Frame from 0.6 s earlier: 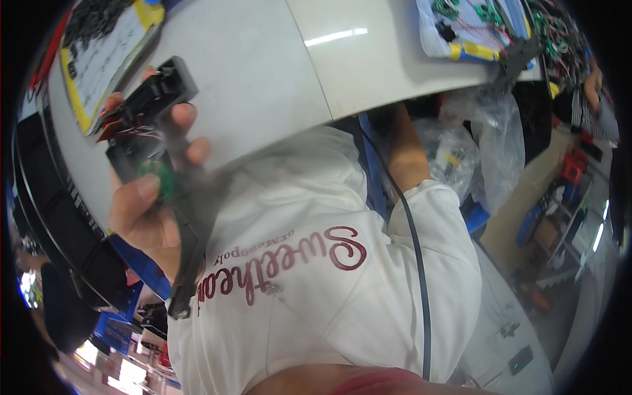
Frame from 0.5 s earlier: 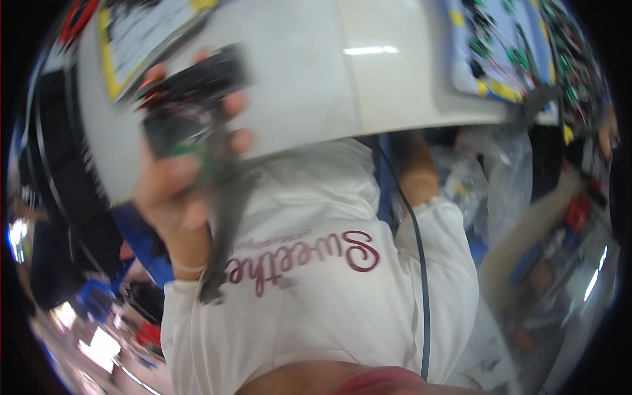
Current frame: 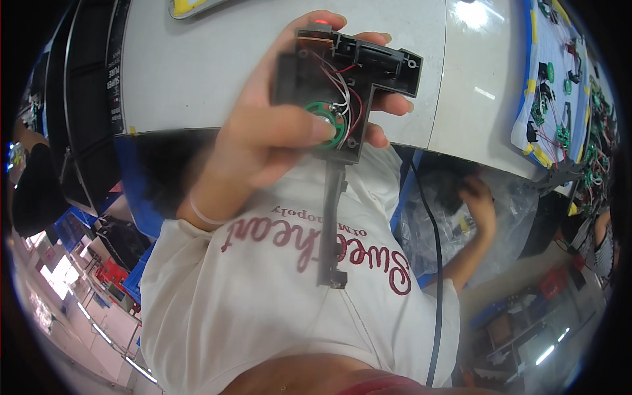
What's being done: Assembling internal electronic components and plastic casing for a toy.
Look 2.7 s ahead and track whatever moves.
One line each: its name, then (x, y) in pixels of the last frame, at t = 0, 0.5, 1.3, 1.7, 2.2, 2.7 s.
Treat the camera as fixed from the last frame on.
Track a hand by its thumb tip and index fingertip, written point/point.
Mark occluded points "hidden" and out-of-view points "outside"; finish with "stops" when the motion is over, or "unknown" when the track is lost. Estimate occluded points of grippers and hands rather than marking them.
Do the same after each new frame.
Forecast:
toy gun casing half with speaker and wires: (331, 97) (252, 113) (240, 90) (238, 89) (291, 72) (280, 73)
gray plastic casing cover: (451, 193) (422, 46) (410, 52) (412, 45) (268, 73) (269, 70)
left hand: (318, 126)/(345, 4) (243, 145)/(262, 26) (225, 119)/(252, 17) (230, 126)/(255, 15) (302, 95)/(304, 4) (291, 97)/outside
right hand: (464, 193)/(468, 183) (458, 99)/(447, 40) (418, 99)/(391, 20) (436, 99)/(385, 16) (318, 211)/(224, 27) (312, 194)/(214, 30)

